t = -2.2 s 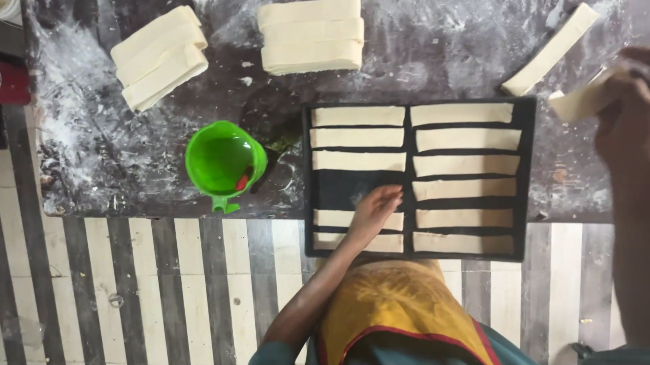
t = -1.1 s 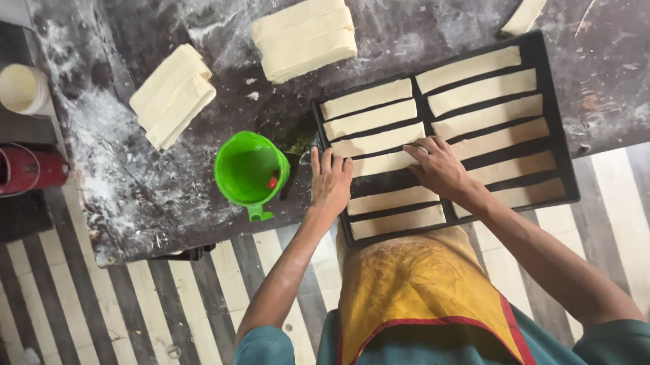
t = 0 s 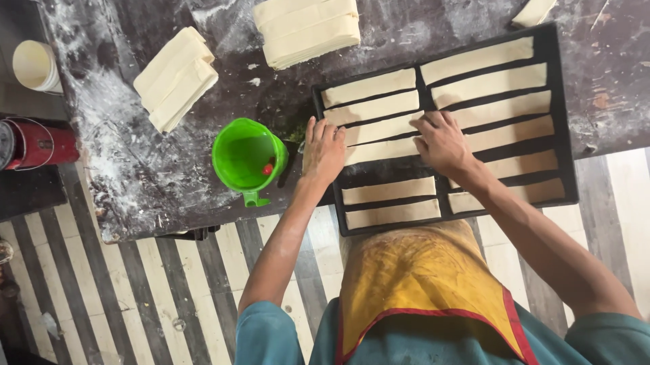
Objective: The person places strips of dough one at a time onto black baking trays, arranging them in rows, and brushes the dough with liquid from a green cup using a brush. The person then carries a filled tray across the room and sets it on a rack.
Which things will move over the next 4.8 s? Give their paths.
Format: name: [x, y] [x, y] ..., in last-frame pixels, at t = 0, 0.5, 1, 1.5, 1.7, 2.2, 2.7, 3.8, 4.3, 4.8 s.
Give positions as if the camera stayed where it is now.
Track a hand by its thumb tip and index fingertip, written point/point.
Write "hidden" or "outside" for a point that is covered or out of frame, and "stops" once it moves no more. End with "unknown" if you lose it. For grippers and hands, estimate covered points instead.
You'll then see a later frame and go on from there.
dough strip: [381, 151] [384, 159] [383, 171] [384, 172] [384, 172] [384, 172] [384, 170] [386, 142] stops
green plastic cup: [249, 156] [249, 156] [249, 156] [249, 156] [249, 156] [249, 156] [249, 156] [244, 140] [276, 140] [272, 144]
red-handled pastry brush: [268, 168] [268, 168] [268, 168] [268, 168] [268, 168] [268, 168] [268, 168] [265, 152] [284, 121] [354, 129]
left hand: [344, 144]/[342, 131] [354, 177]/[355, 157] [352, 184]/[357, 167] [365, 205]/[371, 190] [366, 207]/[370, 193] [369, 202]/[369, 196] [362, 179]/[356, 158] [244, 175]/[223, 169] [271, 175]/[240, 159] [273, 174]/[248, 163]
right hand: [417, 141]/[413, 123] [416, 162]/[406, 144] [418, 179]/[406, 159] [416, 204]/[405, 183] [430, 187]/[421, 172] [591, 16]/[585, 6] [415, 175]/[403, 163] [264, 165]/[257, 135] [262, 135]/[274, 124] [372, 112]/[376, 122]

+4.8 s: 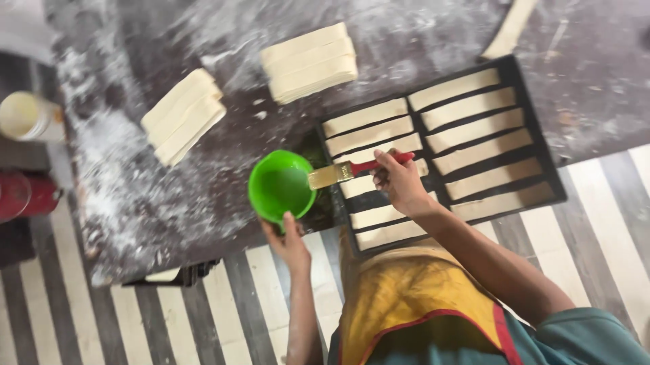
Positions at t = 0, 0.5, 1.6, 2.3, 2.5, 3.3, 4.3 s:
green plastic cup: [282, 187] [290, 189] [298, 180] stops
red-handled pastry brush: [361, 168] [528, 106] [525, 190] [415, 227] [454, 225] [393, 188] [372, 105]
left hand: [288, 214]/[260, 206] [293, 215]/[270, 206] [368, 208]/[358, 211] [362, 207]/[358, 211] [358, 208]/[355, 212] [356, 206]/[355, 211] [346, 189]/[344, 197]
right hand: [381, 151]/[384, 160] [526, 101]/[517, 104] [555, 184]/[550, 184] [425, 227]/[421, 219] [424, 220]/[426, 221] [398, 182]/[390, 187] [374, 82]/[378, 90]

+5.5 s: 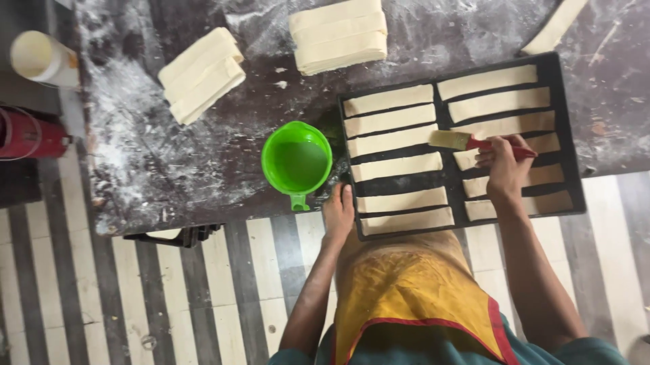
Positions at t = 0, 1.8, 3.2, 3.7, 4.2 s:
dough strip: [396, 166] outside outside outside outside
black baking tray: [453, 148] outside outside outside outside
right hand: [494, 141]/[487, 144] outside outside outside outside

